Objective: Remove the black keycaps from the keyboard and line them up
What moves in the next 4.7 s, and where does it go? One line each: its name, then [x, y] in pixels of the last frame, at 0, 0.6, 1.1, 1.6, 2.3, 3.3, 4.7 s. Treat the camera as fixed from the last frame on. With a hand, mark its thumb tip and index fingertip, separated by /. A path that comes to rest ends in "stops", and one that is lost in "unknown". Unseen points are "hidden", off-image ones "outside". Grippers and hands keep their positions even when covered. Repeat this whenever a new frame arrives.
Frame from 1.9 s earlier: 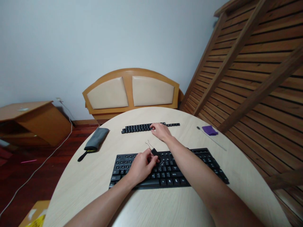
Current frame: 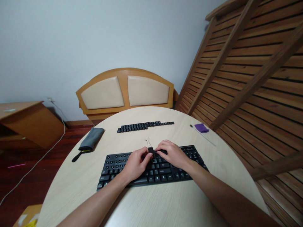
black wire keycap puller: [151, 150] [154, 156] [150, 149] stops
black keycap: hidden hidden [153, 158] [155, 157] [155, 155] [151, 125] [149, 127]
left hand: [152, 154]/[150, 159] [154, 159]/[154, 162] [152, 153]/[151, 159] stops
right hand: [158, 152]/[156, 152] [159, 160]/[156, 159] [156, 163]/[155, 159] [157, 161]/[155, 155] [156, 154]/[154, 154] [151, 126]/[149, 125] [152, 128]/[148, 126]

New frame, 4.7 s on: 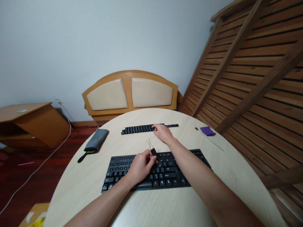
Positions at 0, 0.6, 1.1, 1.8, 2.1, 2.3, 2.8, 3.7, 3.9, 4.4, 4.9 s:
black keyboard: [158, 170] [158, 170] [149, 172] stops
black wire keycap puller: [153, 152] [153, 152] [153, 151] [156, 156] [156, 160] [155, 155] [153, 151] stops
black keycap: hidden hidden hidden hidden hidden hidden [156, 162] [157, 160] [157, 161] [161, 144] [159, 124]
left hand: [156, 156]/[154, 161] [156, 156]/[154, 161] [155, 154]/[154, 159] [157, 161]/[152, 167] [157, 163]/[154, 168] [156, 158]/[153, 164] [155, 154]/[154, 161] stops
right hand: [156, 131]/[152, 128] [166, 157]/[163, 155] [160, 156]/[157, 156] [161, 164]/[159, 164] [160, 167]/[159, 164] [158, 168]/[158, 164] [157, 166]/[158, 163] [157, 163]/[155, 160] [157, 163]/[156, 162] [162, 146]/[159, 143] [159, 124]/[157, 122]

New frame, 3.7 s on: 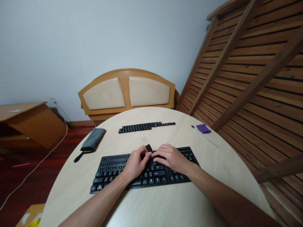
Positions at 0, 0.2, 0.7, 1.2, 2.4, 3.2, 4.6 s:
black keycap: [154, 158] [154, 158] [157, 142] [156, 123] [153, 128] stops
right hand: [154, 161]/[152, 158] [154, 160]/[152, 159] [158, 143]/[156, 141] [156, 122]/[154, 120] [154, 129]/[152, 127] [162, 161]/[160, 158] [159, 166]/[158, 162]

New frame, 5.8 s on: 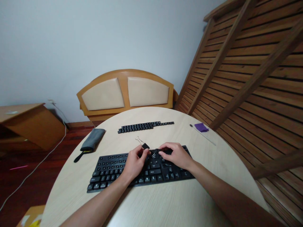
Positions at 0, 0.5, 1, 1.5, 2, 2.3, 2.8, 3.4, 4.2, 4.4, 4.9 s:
black keyboard: [143, 167] [143, 167] [143, 167] [143, 167] [143, 167] [143, 167] [143, 167] [135, 171] stops
black wire keycap puller: [145, 147] [147, 148] [147, 148] [147, 147] [147, 147] [147, 147] [147, 147] [149, 149] [153, 154] [151, 152] [151, 150]
black keycap: [160, 152] [157, 128] stops
left hand: [149, 148]/[150, 154] [150, 150]/[151, 156] [150, 150]/[151, 156] [150, 150]/[151, 155] [150, 150]/[151, 155] [150, 150]/[151, 155] [150, 150]/[150, 155] [151, 152]/[151, 158] [154, 158]/[152, 163] [153, 155]/[151, 162] [152, 153]/[152, 160]
right hand: [160, 152]/[159, 151] [159, 129]/[159, 127] [157, 127]/[157, 125] [157, 128]/[156, 126] [156, 128]/[155, 125] [156, 127]/[155, 125] [163, 147]/[160, 145] [157, 152]/[154, 152] [157, 165]/[156, 161] stops

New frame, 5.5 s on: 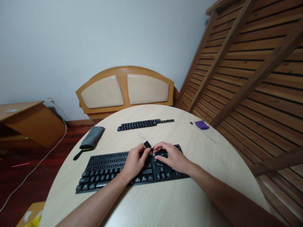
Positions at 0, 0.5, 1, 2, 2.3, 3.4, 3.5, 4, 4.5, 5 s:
black keyboard: [135, 166] [135, 166] [135, 166] [135, 166] [135, 166] [135, 166] [135, 166] [135, 166] [128, 168] [131, 167]
black keycap: [154, 154] [154, 155] [156, 152] [161, 124] [160, 123] [158, 124] stops
right hand: [156, 157]/[154, 151] [154, 158]/[154, 156] [157, 151]/[156, 151] [162, 126]/[159, 124] [161, 125]/[159, 123] [160, 126]/[159, 123] [161, 128]/[159, 126] [161, 147]/[160, 149] [158, 149]/[156, 150] [158, 160]/[153, 155]

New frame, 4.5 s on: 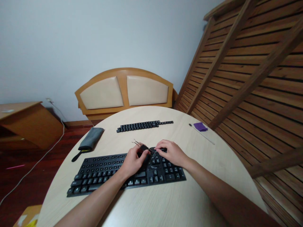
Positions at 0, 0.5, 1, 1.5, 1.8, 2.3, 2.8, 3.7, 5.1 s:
black wire keycap puller: [144, 148] [146, 149] [149, 152] [151, 154] [150, 153] [149, 149] [150, 150] [148, 149] [148, 148]
black keycap: hidden hidden hidden hidden hidden [153, 159] [154, 156] [154, 158] [162, 126]
left hand: [149, 149]/[149, 152] [150, 152]/[149, 156] [151, 155]/[150, 159] [153, 159]/[151, 162] [152, 156]/[150, 160] [151, 152]/[150, 159] stops
right hand: [158, 150]/[155, 151] [158, 162]/[152, 156] [155, 164]/[154, 160] [155, 163]/[155, 161] [155, 163]/[155, 161] [154, 162]/[153, 160] [156, 162]/[154, 155] [155, 162]/[154, 159] [163, 128]/[161, 126]

